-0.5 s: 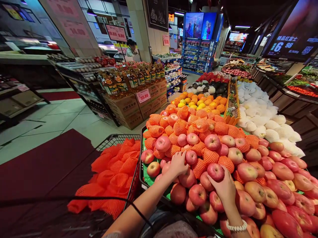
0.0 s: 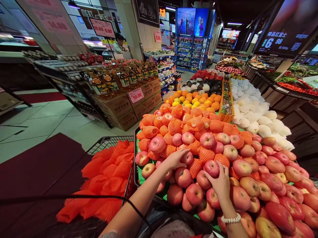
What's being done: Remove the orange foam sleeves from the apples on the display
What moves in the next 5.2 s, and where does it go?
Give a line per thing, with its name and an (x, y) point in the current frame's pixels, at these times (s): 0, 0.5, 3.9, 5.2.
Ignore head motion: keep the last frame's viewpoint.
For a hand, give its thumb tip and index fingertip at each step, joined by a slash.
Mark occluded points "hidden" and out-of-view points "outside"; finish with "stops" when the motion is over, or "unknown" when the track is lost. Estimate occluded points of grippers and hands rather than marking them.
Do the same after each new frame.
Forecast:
small pink apple: (187, 158) (175, 163) stops
orange foam sleeve: hidden hidden (224, 184) (159, 158)
left hand: (186, 167)/(192, 150) (180, 165)/(176, 157) (185, 161)/(176, 152) (158, 162)/(156, 156)
right hand: (206, 170)/(216, 161) (203, 168)/(214, 160) (232, 178)/(229, 176) (209, 171)/(215, 157)

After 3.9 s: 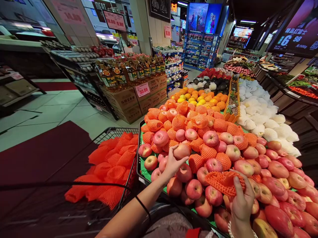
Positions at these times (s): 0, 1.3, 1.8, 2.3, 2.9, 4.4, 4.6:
orange foam sleeve: (225, 182) (162, 151) hidden hidden hidden hidden hidden
orange foam sleeve: (223, 161) (223, 161) (223, 160) (229, 158) (242, 163) (197, 166) (192, 170)
red and yellow apple: (223, 161) (223, 161) (223, 160) (229, 158) (242, 163) (201, 167) (203, 174)
left hand: (187, 156)/(179, 146) (161, 155)/(159, 149) (116, 175)/(108, 182) (148, 157)/(144, 150) (207, 177)/(205, 158) (194, 159)/(194, 155) (183, 161)/(183, 160)
right hand: (233, 177)/(231, 175) (211, 167)/(217, 155) (216, 155)/(224, 164) (229, 153)/(228, 159) (236, 162)/(250, 162) (203, 175)/(205, 160) (194, 180)/(204, 163)

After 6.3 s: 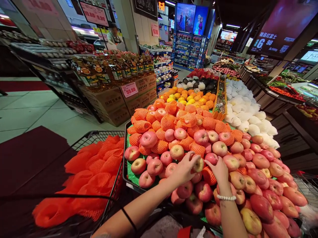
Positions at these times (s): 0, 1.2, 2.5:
red and yellow apple: (198, 164) (205, 163) (205, 163)
orange foam sleeve: hidden (189, 119) (161, 161)
large pink apple: hidden (189, 119) (185, 165)
left hand: (192, 171)/(201, 158) (193, 127)/(189, 113) (150, 157)/(156, 161)
right hand: (208, 159)/(215, 158) (209, 172)/(217, 161) (182, 174)/(189, 155)

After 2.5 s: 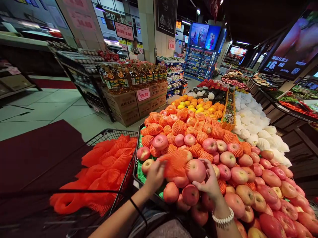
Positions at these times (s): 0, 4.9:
large pink apple: (196, 171) (206, 161)
right hand: (193, 179)/(200, 161) (201, 163)/(211, 154)

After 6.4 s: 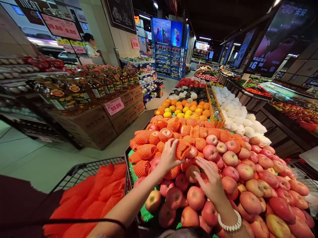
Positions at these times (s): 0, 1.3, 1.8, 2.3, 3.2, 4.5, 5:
orange foam sleeve: (182, 149) (200, 183) (189, 181) hidden hidden hidden hidden
large red apple: (182, 149) (200, 183) (202, 180) (204, 177) (211, 170) stops
orange foam sleeve: (165, 136) (165, 136) (165, 136) (165, 136) (165, 136) (164, 137) (192, 182)
round red apple: (165, 134) (165, 134) (165, 134) (165, 134) (165, 134) (164, 136) (192, 182)
left hand: (182, 157)/(179, 141) (197, 193)/(204, 180) (169, 174)/(173, 172) (87, 198)/(78, 207) (179, 145)/(175, 137) (165, 142)/(165, 132) (185, 176)/(193, 168)

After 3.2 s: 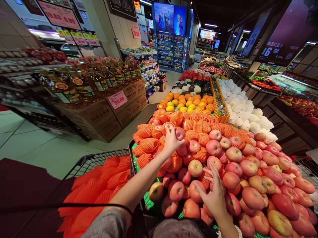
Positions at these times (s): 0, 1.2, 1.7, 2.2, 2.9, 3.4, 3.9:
orange foam sleeve: (167, 130) (166, 131) (194, 177) (197, 188) (112, 156) hidden hidden
round red apple: (167, 128) (167, 130) (194, 178) (201, 193) (206, 184) (192, 171) (189, 176)
left hand: (182, 139)/(178, 132) (168, 136)/(167, 126) (188, 172)/(196, 163) (201, 198)/(202, 174) (112, 159)/(98, 149) (127, 173)/(123, 163) (196, 189)/(191, 163)
right hand: (197, 180)/(208, 163) (201, 183)/(205, 168) (206, 187)/(202, 182) (197, 199)/(204, 177) (203, 188)/(207, 173) (190, 178)/(195, 159) (192, 186)/(192, 165)

